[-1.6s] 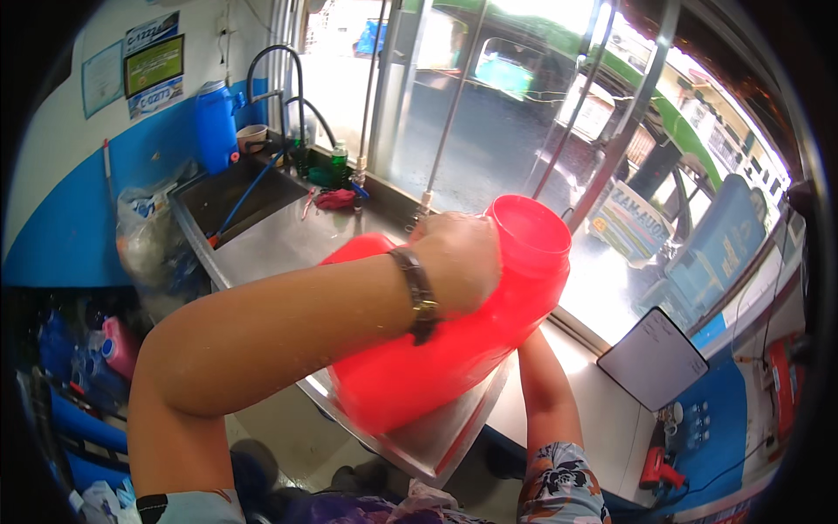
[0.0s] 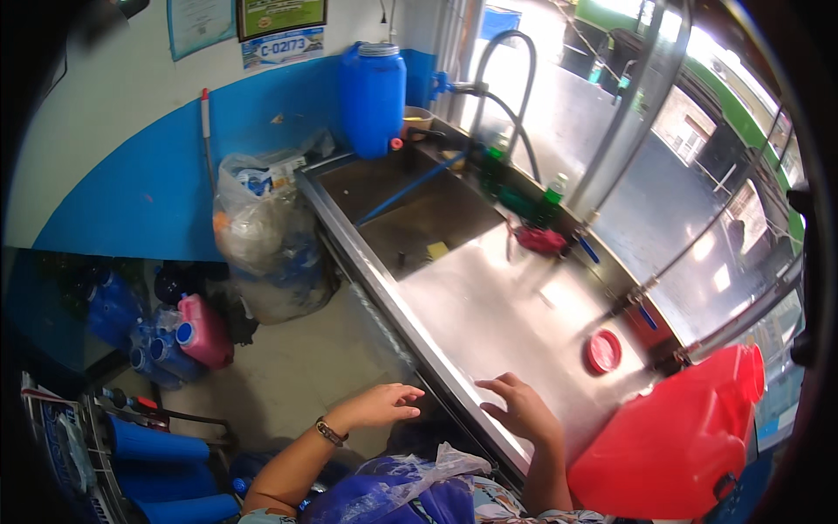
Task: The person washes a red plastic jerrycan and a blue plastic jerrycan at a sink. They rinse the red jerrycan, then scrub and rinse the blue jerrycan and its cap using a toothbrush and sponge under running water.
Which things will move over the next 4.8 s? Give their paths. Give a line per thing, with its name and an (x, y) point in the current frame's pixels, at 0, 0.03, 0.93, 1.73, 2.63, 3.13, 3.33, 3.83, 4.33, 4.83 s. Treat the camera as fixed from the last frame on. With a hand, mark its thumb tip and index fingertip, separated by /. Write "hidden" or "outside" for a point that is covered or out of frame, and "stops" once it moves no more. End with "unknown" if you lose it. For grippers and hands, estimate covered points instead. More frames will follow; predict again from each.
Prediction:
blue plastic jerrycan: (373, 102) (373, 102) (373, 92) (371, 105) (403, 208) (394, 201) (395, 203) (394, 189) (379, 186) (379, 186)
large blue jerrycan cap: (378, 50) (378, 50) (381, 49) (372, 108) (452, 168) (412, 165) (407, 150) (423, 188) (420, 196) (428, 196)
red and white toothbrush: (508, 238) (508, 238) (508, 238) (508, 238) (508, 238) (508, 238) (508, 238) (508, 238) (512, 236) (453, 188)
white inner jerrycan lid: hidden hidden hidden hidden hidden hidden (405, 191) (408, 135) (386, 135) (386, 135)
blue tap handle: (440, 83) (440, 83) (435, 69) (451, 77) (459, 77) stops
left hand: (423, 419)/(428, 398) (413, 405)/(419, 387) (339, 56)/(351, 44) (379, 68)/(374, 64) (412, 171)/(413, 163) (395, 171)/(399, 163) (387, 175)/(394, 167) (392, 146)/(390, 136) (422, 194)/(426, 196) (426, 177)/(432, 191)
right hand: (485, 409)/(480, 387) (481, 396)/(476, 374) (439, 85)/(445, 77) (458, 82)/(463, 82) (424, 164)/(449, 155) (405, 182)/(404, 158) (404, 164)/(402, 143) (440, 176)/(443, 181) (492, 233)/(507, 221) (428, 194)/(443, 194)

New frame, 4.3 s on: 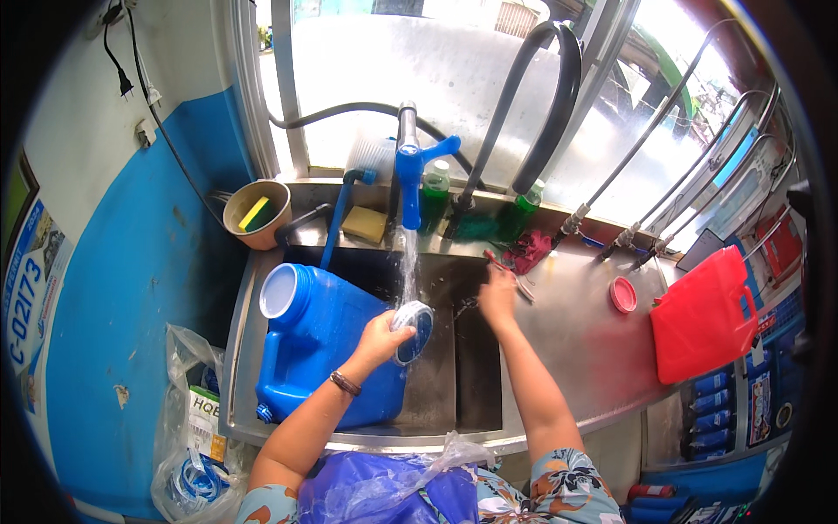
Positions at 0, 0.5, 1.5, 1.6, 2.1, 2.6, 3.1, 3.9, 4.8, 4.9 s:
large blue jerrycan cap: (411, 333) (411, 320) (391, 313) (385, 311) (407, 328) (380, 307) (408, 323) (402, 336) (374, 356) (376, 340)
red and white toothbrush: (509, 276) (440, 290) (400, 353) (403, 352) (417, 304) (419, 322) (416, 326) (539, 320) stops
yellow sponge with green scouring pad: hidden hidden hidden hidden hidden hidden hidden hidden (429, 315) (426, 296)
left hand: (413, 329)/(409, 322) (381, 297)/(387, 297) (372, 295)/(396, 279) (363, 294)/(390, 275) (387, 297)/(420, 301) (357, 285)/(385, 279) (367, 292)/(406, 291) (395, 309)/(415, 309) (349, 335)/(374, 329) (345, 317)/(374, 311)
right hand: (482, 286)/(489, 263) (422, 324)/(431, 305) (421, 376)/(406, 353) (424, 372)/(410, 353) (452, 307)/(431, 297) (454, 335)/(432, 321) (449, 351)/(427, 330) (508, 321)/(512, 298) (424, 323)/(429, 317) (424, 310)/(432, 289)

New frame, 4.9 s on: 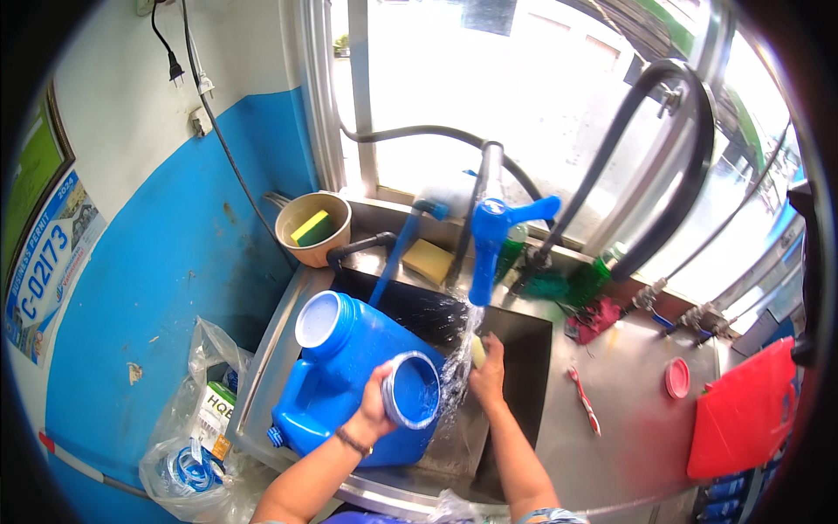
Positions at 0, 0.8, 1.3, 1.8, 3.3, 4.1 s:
large blue jerrycan cap: (412, 390) (447, 360) (440, 376) (475, 383) (453, 396) (436, 421)
yellow sponge with green scouring pad: (478, 351) (458, 400) (499, 396) (549, 410) (556, 428) (556, 428)
left hand: (386, 360)/(418, 359) (453, 347)/(449, 321) (434, 353)/(446, 354) (458, 354)/(476, 355) (447, 402)/(438, 370) (452, 403)/(446, 394)
right hand: (472, 363)/(485, 342) (456, 369)/(443, 366) (496, 375)/(502, 368) (541, 408)/(556, 388) (480, 389)/(486, 391) (586, 308)/(583, 307)

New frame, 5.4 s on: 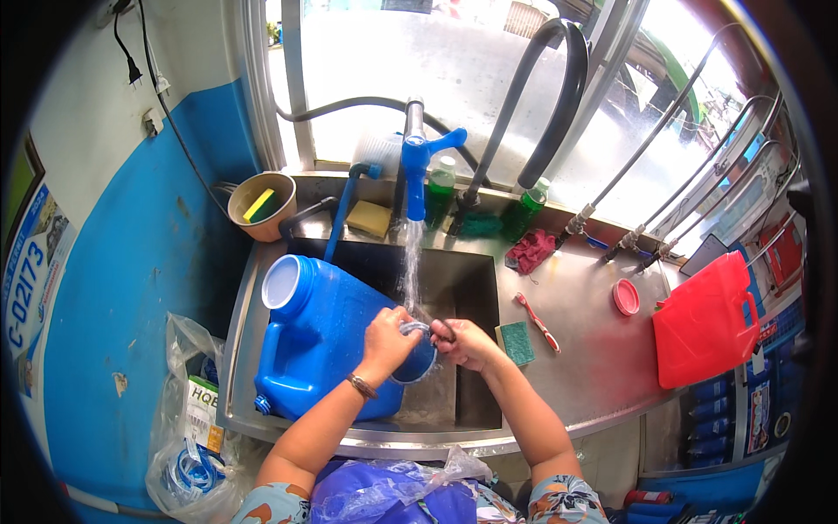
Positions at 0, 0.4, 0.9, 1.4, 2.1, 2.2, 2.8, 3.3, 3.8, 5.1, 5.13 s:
large blue jerrycan cap: (412, 354) (411, 351) (423, 332) (451, 310) (419, 305) (412, 308) (409, 325) (414, 311) (408, 312) (411, 286) (412, 281)
red and white toothbrush: (537, 322) (537, 322) (537, 322) (537, 322) (534, 318) (535, 317) (432, 310) (444, 298) (439, 299) (416, 325) (419, 319)
small black-handled scissors: (436, 327) (543, 289) (538, 308) stops
clear plastic cap seal: hidden hidden hidden (418, 358) (410, 350) (406, 352) (394, 349) (426, 379) stops
left hand: (417, 331)/(408, 323) (412, 322)/(404, 322) (422, 316)/(421, 312) (391, 325)/(389, 328) (424, 334)/(409, 306) (421, 332)/(408, 302) (408, 337)/(416, 305) (408, 328)/(417, 302) (392, 334)/(404, 313) (387, 283)/(396, 279) (387, 281)/(396, 276)
right hand: (431, 321)/(435, 337) (542, 296)/(554, 289) (424, 344)/(423, 316) (471, 325)/(477, 307) (545, 328)/(552, 318) (547, 331)/(551, 321) (460, 321)/(447, 308) (470, 304)/(458, 292) (466, 309)/(452, 295) (439, 335)/(431, 319) (441, 333)/(433, 318)

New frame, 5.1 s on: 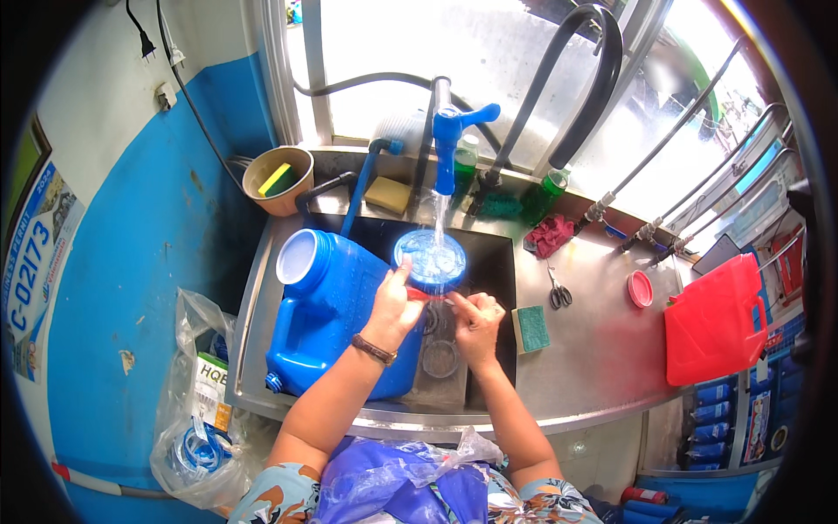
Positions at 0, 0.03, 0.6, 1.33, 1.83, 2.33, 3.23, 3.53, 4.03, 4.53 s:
blue plastic jerrycan: (338, 316) (338, 316) (338, 316) (338, 316) (338, 316) (338, 316) (338, 316) (338, 316) (352, 317) (392, 314)
large blue jerrycan cap: (429, 259) (431, 254) (428, 283) (425, 289) (406, 271) (424, 288) (437, 300) (450, 290) (580, 269) (594, 282)
red and white toothbrush: (436, 299) (439, 293) (456, 286) (457, 268) (428, 315) (452, 303) (548, 280) (552, 302) stops
yellow sponge with green scouring pad: (530, 329) (530, 329) (530, 329) (530, 329) (530, 329) (530, 329) (530, 329) (530, 329) (530, 329) (518, 267)
white inner jerrycan lid: (297, 257) (297, 257) (297, 257) (297, 257) (297, 257) (297, 257) (297, 257) (297, 257) (299, 250) (444, 271)
left hand: (406, 256)/(414, 252) (406, 254)/(415, 249) (398, 258)/(425, 259) (393, 258)/(415, 266) (396, 258)/(419, 252) (417, 273)/(436, 261) (399, 265)/(448, 272) (422, 261)/(445, 265) (302, 293)/(290, 301) (407, 308)/(387, 294)
right hand: (456, 310)/(449, 294) (458, 309)/(451, 293) (468, 300)/(464, 283) (440, 296)/(439, 291) (449, 328)/(447, 311) (471, 312)/(466, 302) (551, 283)/(554, 276) (455, 315)/(454, 291) (578, 282)/(584, 270) (512, 276)/(525, 257)

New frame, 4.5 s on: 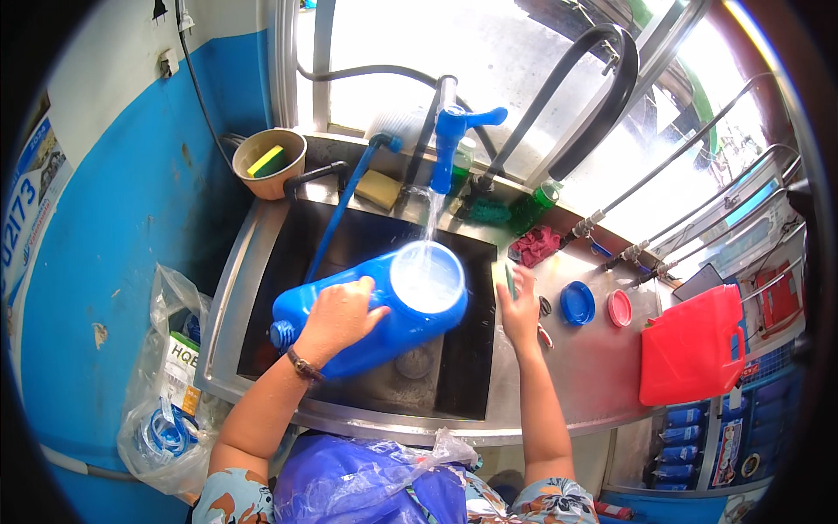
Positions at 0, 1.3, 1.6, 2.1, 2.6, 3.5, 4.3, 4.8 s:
blue plastic jerrycan: (371, 314) (352, 296) (350, 295) (348, 299) (352, 296) (381, 293) (329, 300) (329, 309)
yellow sponge with green scouring pad: (503, 280) (373, 272) (362, 279) (363, 281) (370, 286) (334, 272) (341, 305) (383, 330)
green dish soap bottle: (460, 166) hidden (451, 173) (404, 218) (450, 178) (435, 176) stops
white inner jerrycan lid: (427, 276) (418, 377) stops
left hand: (386, 311)/(367, 295) (356, 270)/(335, 263) (345, 278)/(327, 269) (347, 277)/(329, 261) (352, 280)/(333, 262) (398, 277)/(378, 265) (297, 271)/(286, 277) (286, 282)/(275, 288)
right hand: (494, 288)/(509, 270) (416, 268)/(403, 253) (438, 184)/(465, 176) (417, 219)/(406, 204) (435, 189)/(460, 181) (352, 311)/(336, 284) (348, 320)/(346, 302) (359, 348)/(369, 335)

